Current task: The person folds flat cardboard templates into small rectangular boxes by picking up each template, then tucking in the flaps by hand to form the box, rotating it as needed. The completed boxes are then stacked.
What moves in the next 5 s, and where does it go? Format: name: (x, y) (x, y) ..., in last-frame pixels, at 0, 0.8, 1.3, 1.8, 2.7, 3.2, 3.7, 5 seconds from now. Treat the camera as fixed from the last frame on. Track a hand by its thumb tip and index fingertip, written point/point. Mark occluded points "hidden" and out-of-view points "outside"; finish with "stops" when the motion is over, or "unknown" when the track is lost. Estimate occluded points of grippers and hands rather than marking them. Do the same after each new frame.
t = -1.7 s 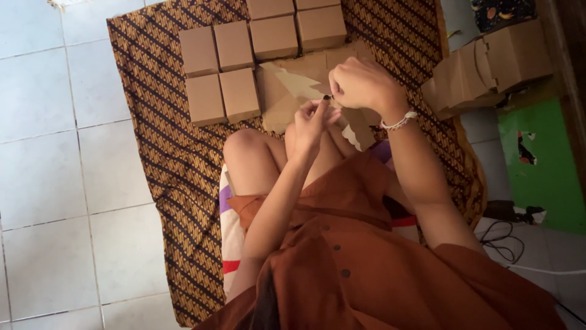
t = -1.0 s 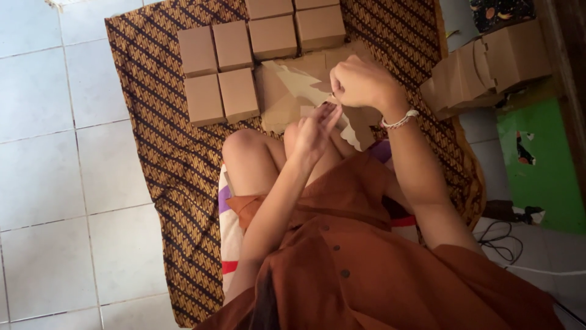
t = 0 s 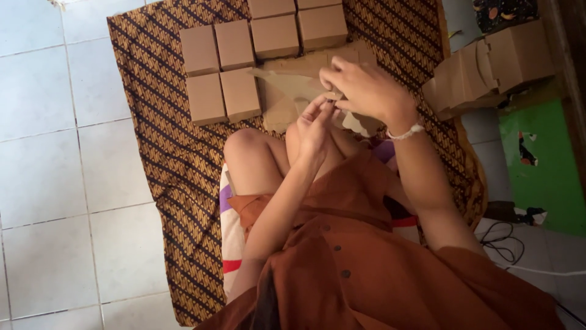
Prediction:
brown cardboard box template with scalloped edge: (313, 94) (304, 90) (306, 92) (309, 90) (310, 90) (278, 81) (280, 83) (309, 99)
left hand: (328, 105)/(330, 95) (323, 93)/(319, 83) (328, 93)/(326, 84) (329, 82)/(326, 82) (313, 79)/(315, 75) (204, 64)/(203, 64) (199, 67)/(188, 59) (288, 84)/(303, 86)
right hand: (337, 99)/(337, 84) (334, 76)/(335, 81) (338, 77)/(338, 78) (336, 74)/(342, 83) (337, 77)/(332, 70) (354, 113)/(359, 68) (364, 85)/(368, 87) (351, 94)/(351, 99)

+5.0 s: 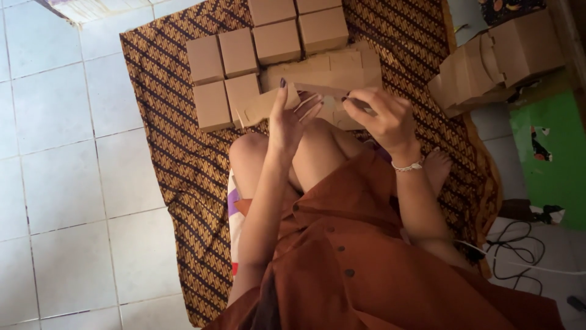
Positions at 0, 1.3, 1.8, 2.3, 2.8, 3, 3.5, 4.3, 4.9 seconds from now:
brown cardboard box template with scalloped edge: (307, 104) (298, 95) (306, 105) (308, 112) (315, 109) (312, 108) (313, 110) (304, 108) (326, 105)
left hand: (286, 90)/(302, 91) (345, 110)/(320, 102) (347, 107)/(333, 107) (351, 110)/(342, 109) (355, 105)/(348, 105) (339, 111)/(340, 100) (349, 115)/(346, 104) (343, 92)/(340, 115) (327, 133)/(339, 116)
right hand: (348, 98)/(348, 102) (371, 104)/(372, 104) (367, 100)/(367, 101) (363, 99)/(363, 98) (365, 100)/(366, 101) (365, 100)/(364, 99) (364, 101)/(364, 103) (349, 127)/(338, 119) (391, 103)/(395, 73)

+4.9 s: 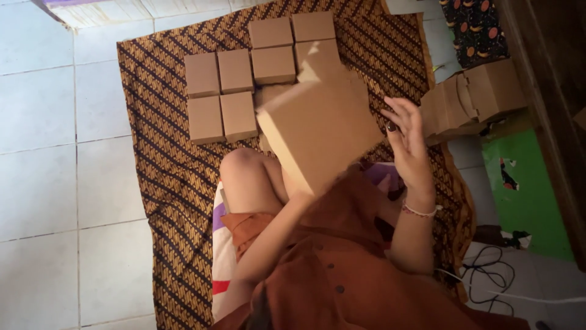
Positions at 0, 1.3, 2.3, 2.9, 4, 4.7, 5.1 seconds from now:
brown cardboard box template with scalloped edge: (320, 124) (360, 138) (344, 154) (347, 137) (344, 133) (342, 131) (340, 127)
left hand: (320, 150)/(332, 135) (345, 134)/(356, 119) (357, 135)/(352, 119) (363, 143)/(354, 123) (351, 128)/(352, 131) (346, 126)/(351, 125) (347, 120)/(350, 131)
right hand: (386, 125)/(391, 98) (374, 127)/(402, 88) (354, 141)/(366, 102) (371, 112)/(379, 116) (365, 121)/(371, 125) (365, 119)/(369, 123) (364, 116)/(369, 122)

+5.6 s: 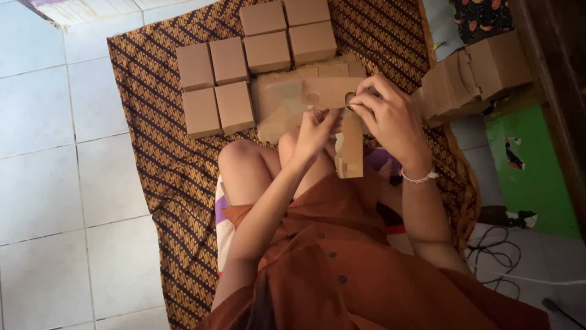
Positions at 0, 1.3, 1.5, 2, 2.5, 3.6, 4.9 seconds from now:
brown cardboard box template with scalloped edge: (330, 115) (325, 111) (323, 112) (326, 124) (331, 131) (330, 125) (319, 130)
left hand: (339, 105)/(344, 116) (329, 114)/(320, 109) (335, 116)/(327, 112) (347, 130)/(343, 133) (354, 139)/(353, 97) (296, 104)/(299, 118) (322, 123)/(320, 116)
right hand: (353, 101)/(359, 107) (352, 115)/(357, 118) (354, 121)/(354, 118) (335, 126)/(330, 106) (363, 105)/(357, 103) (358, 110)/(346, 109) (342, 111)/(341, 111)

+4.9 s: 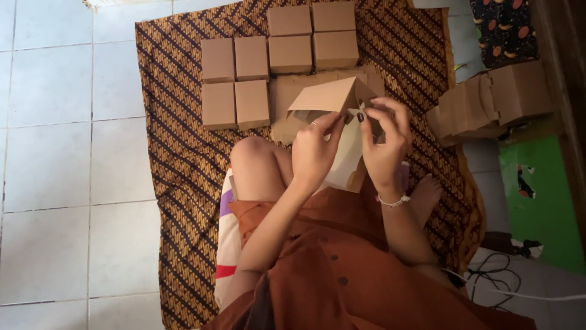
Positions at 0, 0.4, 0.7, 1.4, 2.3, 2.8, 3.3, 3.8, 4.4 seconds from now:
brown cardboard box template with scalloped edge: (339, 128) (340, 129) (341, 129) (340, 131) (332, 126) (326, 127) (305, 115) (312, 107) (338, 121)
left hand: (342, 122)/(340, 116) (344, 131)/(343, 118) (344, 129)/(344, 118) (344, 130)/(345, 119) (342, 122)/(348, 113) (343, 130)/(349, 112) (339, 125)/(333, 106) (367, 150)/(370, 149) (355, 148)/(360, 125)
right hand: (364, 112)/(363, 111) (367, 110)/(365, 111) (366, 113)/(365, 114) (369, 108)/(368, 111) (363, 116)/(366, 119) (360, 117)/(360, 119) (339, 129)/(336, 127) (404, 127)/(433, 79) (380, 106)/(410, 75)

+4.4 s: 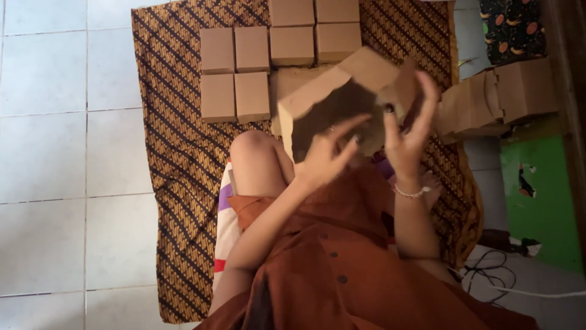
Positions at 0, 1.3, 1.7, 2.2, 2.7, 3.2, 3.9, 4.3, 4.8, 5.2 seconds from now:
brown cardboard box template with scalloped edge: (343, 115) (295, 114) (294, 105) (304, 119) (314, 132) (315, 130) (316, 129) (317, 121) stops
left hand: (360, 142)/(366, 119) (311, 97)/(316, 112) (327, 107)/(328, 121) (341, 121)/(338, 125) (360, 155)/(344, 117) (358, 153)/(346, 138) (331, 119)/(331, 116) (330, 113)/(341, 121) (333, 113)/(338, 119) (328, 113)/(337, 119)
right hand: (387, 100)/(420, 69) (360, 127)/(341, 116) (337, 133)/(337, 113) (341, 131)/(338, 106) (343, 127)/(343, 111) (348, 121)/(349, 115) (349, 112)/(347, 115) (355, 105)/(350, 114) (354, 103)/(350, 111) (352, 105)/(346, 111)

